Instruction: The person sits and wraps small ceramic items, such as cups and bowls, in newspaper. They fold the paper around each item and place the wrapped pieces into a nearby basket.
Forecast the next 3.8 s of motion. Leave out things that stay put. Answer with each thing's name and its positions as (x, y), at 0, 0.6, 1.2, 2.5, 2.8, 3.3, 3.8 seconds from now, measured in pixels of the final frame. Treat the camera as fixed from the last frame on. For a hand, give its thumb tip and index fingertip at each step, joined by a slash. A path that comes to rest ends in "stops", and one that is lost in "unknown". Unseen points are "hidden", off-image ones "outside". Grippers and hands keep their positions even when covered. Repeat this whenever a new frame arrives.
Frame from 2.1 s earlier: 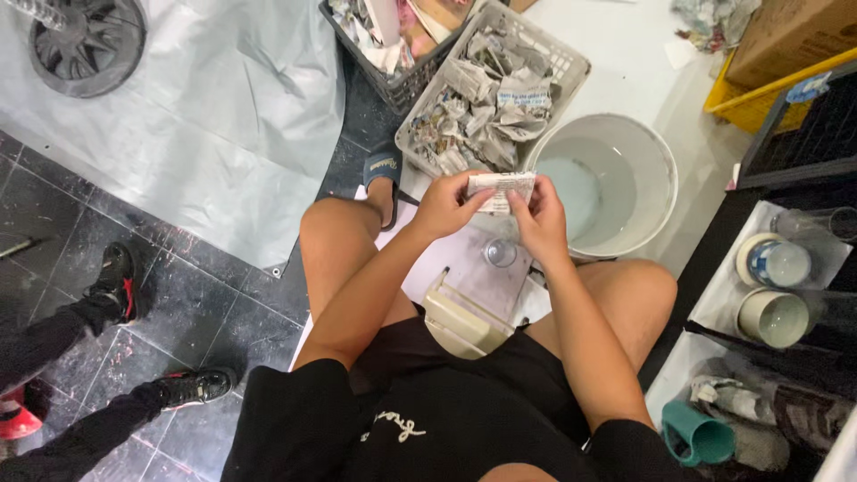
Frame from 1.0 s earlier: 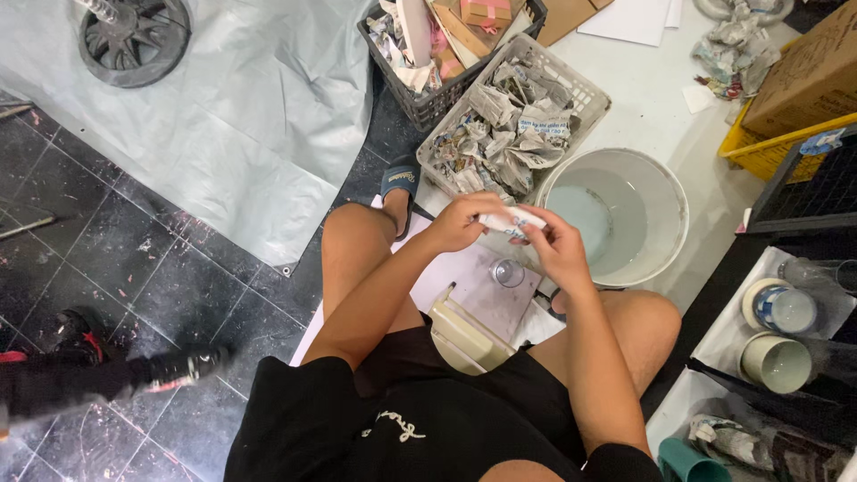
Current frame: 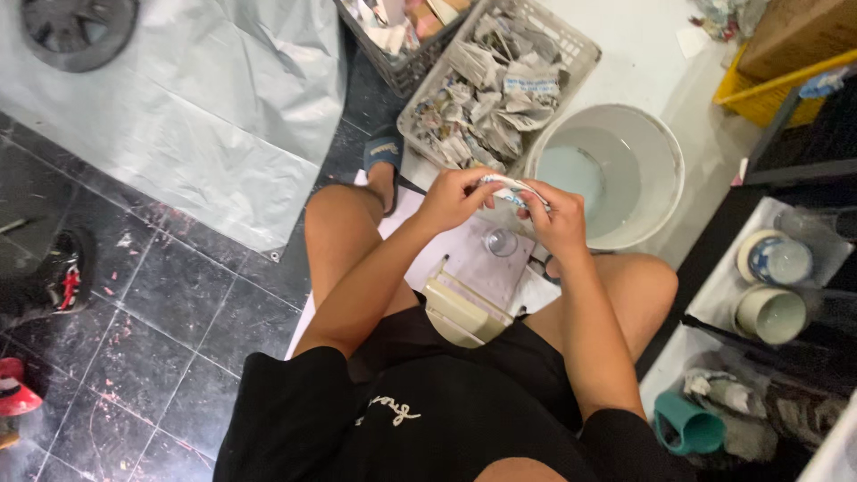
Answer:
folded newspaper piece with blue print: (512, 189) (549, 110) hidden hidden hidden hidden hidden
newspaper sheet with green colour photo: (718, 390) (718, 390) (718, 390) (757, 404) (759, 377) (561, 190) (529, 181)
small clear glass vessel: hidden hidden hidden hidden (697, 333) (538, 198) (504, 199)
left hand: (498, 186)/(504, 178) (500, 235)/(505, 226) (537, 249)/(556, 244) (604, 286)/(642, 284) (592, 263)/(618, 256) (530, 209)/(540, 204) (501, 198)/(508, 184)
right hand: (526, 192)/(519, 185) (543, 146)/(574, 113) (603, 269)/(630, 243) (703, 400)/(716, 390) (693, 389)/(697, 374) (569, 214)/(572, 195) (520, 190)/(521, 178)

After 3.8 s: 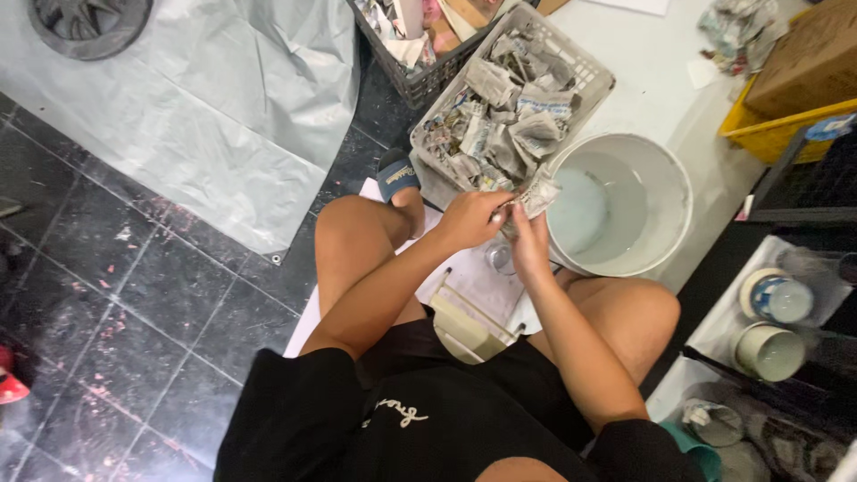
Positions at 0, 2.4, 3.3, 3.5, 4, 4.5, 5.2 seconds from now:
newspaper sheet with green colour photo: (533, 199) (634, 288) (522, 233) (515, 202) (526, 174) (540, 189) (572, 178)
small clear glass vessel: (506, 214) hidden hidden hidden hidden (792, 272) (792, 272)
left hand: (504, 213)/(512, 200) (605, 252)/(606, 250) (524, 192)/(537, 180) (511, 157)/(511, 147) (522, 194)/(520, 184) (519, 181)/(508, 179) (521, 222)/(508, 219)
right hand: (522, 207)/(523, 195) (748, 282)/(760, 293) (536, 226)/(546, 206) (532, 218)/(532, 214) (547, 208)/(545, 209) (554, 206)/(553, 198) (598, 183)/(590, 189)

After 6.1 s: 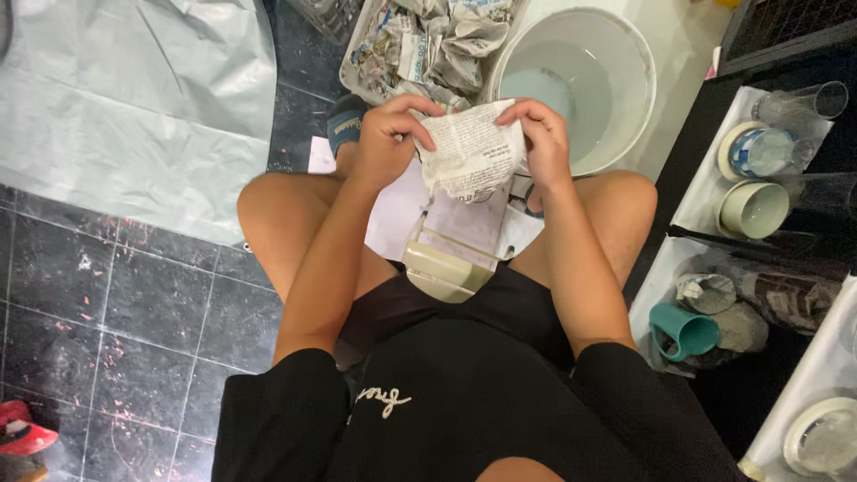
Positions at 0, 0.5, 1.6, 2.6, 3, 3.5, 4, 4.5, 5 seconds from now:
newspaper sheet with green colour photo: (470, 150) (469, 130) (471, 159) (487, 142) (473, 141) (462, 140) (459, 128) (451, 139) (458, 137)
left hand: (414, 137)/(431, 142) (425, 119)/(434, 93) (463, 152)/(461, 125) (463, 139)/(456, 105) (450, 133)/(447, 119) (433, 135)/(436, 110) (427, 120)/(425, 107) (414, 126)/(425, 120) (411, 147)/(427, 134)
right hand: (521, 119)/(504, 119) (488, 128)/(525, 78) (490, 140)/(490, 135) (532, 103)/(530, 101) (499, 132)/(505, 112) (486, 132)/(483, 125) (482, 137)/(485, 120) (496, 128)/(494, 121) (490, 126)/(505, 108)

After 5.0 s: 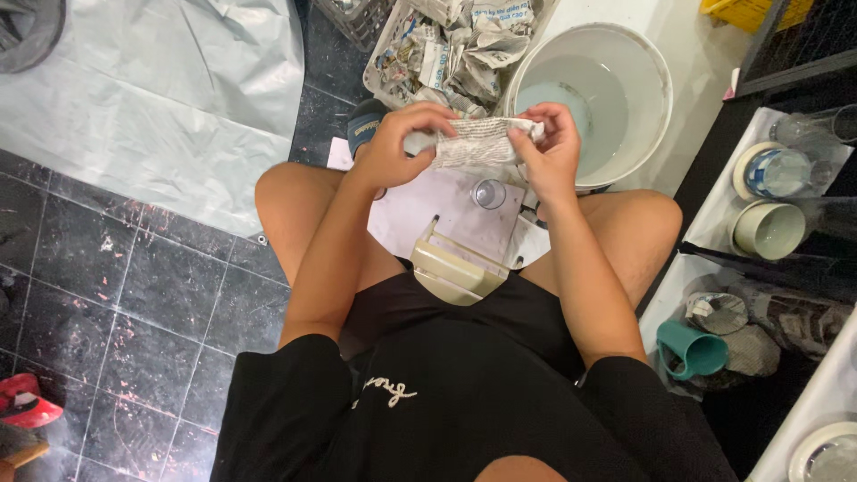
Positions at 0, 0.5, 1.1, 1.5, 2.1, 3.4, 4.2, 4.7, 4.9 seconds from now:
newspaper sheet with green colour photo: (479, 141) (485, 168) (495, 154) (491, 159) (449, 171) (426, 172) (480, 157) (604, 98) (622, 53)
left hand: (433, 146)/(450, 134) (484, 162)/(482, 152) (480, 170)/(481, 157) (480, 164)/(488, 151) (448, 170)/(438, 159) (394, 171)/(416, 174) (461, 165)/(467, 151) (452, 158)/(453, 140) (455, 174)/(457, 153)
right hand: (511, 133)/(527, 115) (511, 135)/(508, 136) (499, 140)/(495, 146) (491, 154)/(499, 133) (463, 163)/(458, 156) (452, 177)/(433, 161) (504, 153)/(496, 141) (618, 118)/(621, 101) (641, 87)/(651, 54)

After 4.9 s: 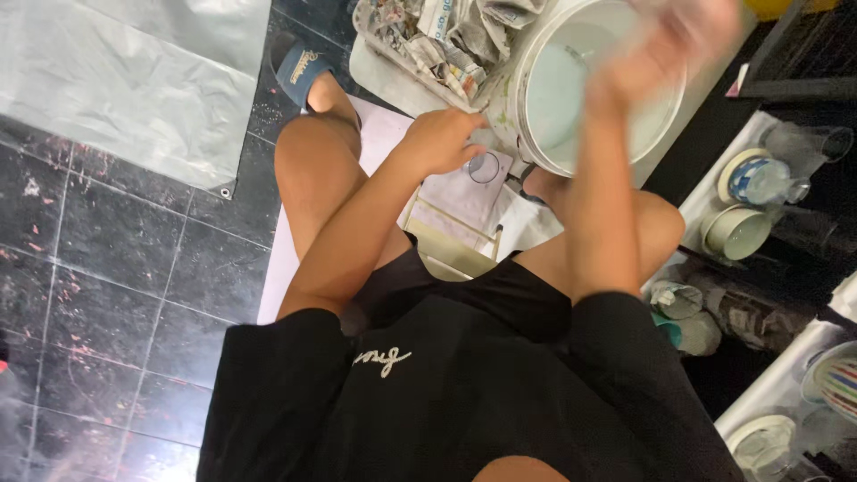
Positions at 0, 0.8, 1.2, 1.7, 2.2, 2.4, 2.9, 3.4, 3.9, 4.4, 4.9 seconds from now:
cup-shaped black-and-white newspaper wrapping: (676, 297) (676, 297) (645, 248) (655, 239) (658, 238) (669, 243) (647, 304) (619, 308) (568, 238) (554, 194) (557, 220)
left hand: (480, 148)/(483, 125) (563, 185)/(555, 181) (549, 165)/(569, 160) (550, 157)/(581, 139) (553, 160)/(583, 140) (552, 164)/(581, 148) (563, 204)/(583, 197) (547, 201)/(562, 189) (528, 217)/(535, 168) (501, 171)/(500, 134) (530, 173)/(544, 167)
right hand: (690, 57)/(711, 22) (615, 226)/(623, 231) (601, 212)/(627, 224) (627, 216)/(641, 223) (634, 225)/(638, 228) (633, 242)/(638, 239) (559, 307)/(581, 282) (550, 313)/(596, 290) (521, 245)/(537, 236) (532, 217)/(549, 211) (532, 208)/(571, 183)

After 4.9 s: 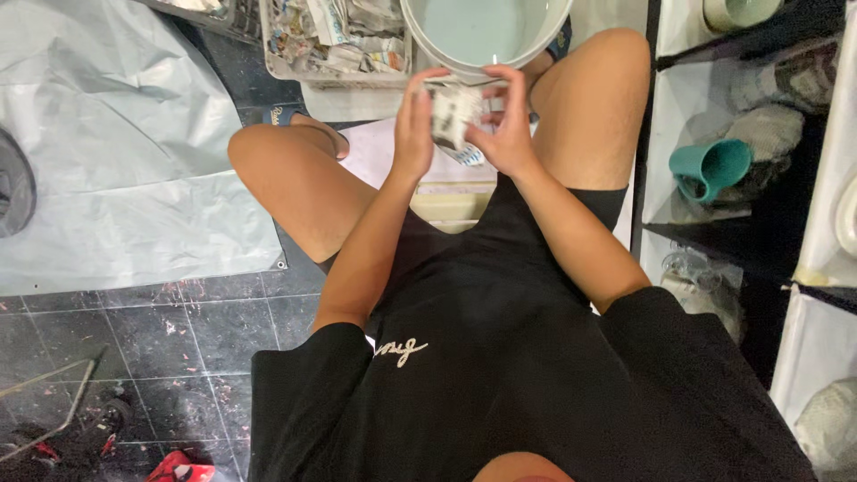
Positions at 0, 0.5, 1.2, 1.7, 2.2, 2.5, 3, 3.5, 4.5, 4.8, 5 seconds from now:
cup-shaped black-and-white newspaper wrapping: (457, 120) (470, 125) (456, 125) (441, 93) (416, 91) (442, 113) (454, 70) (443, 115) (447, 117) (460, 111) (460, 120)
left hand: (422, 92)/(443, 77) (448, 99)/(459, 91) (423, 87)/(462, 102) (413, 109)/(413, 69) (437, 129)/(392, 80) (457, 139)/(416, 93) (415, 111)/(406, 111) (451, 154)/(424, 95) (427, 120)/(439, 91) (419, 108)/(439, 87) (431, 120)/(444, 94)
right hand: (460, 125)/(484, 77) (462, 116)/(489, 73) (490, 121)/(478, 88) (470, 120)/(480, 63) (459, 126)/(458, 101) (454, 132)/(456, 108) (478, 78)/(480, 57) (453, 141)/(457, 124) (461, 111)/(459, 90) (475, 102)/(473, 82) (475, 110)/(467, 90)

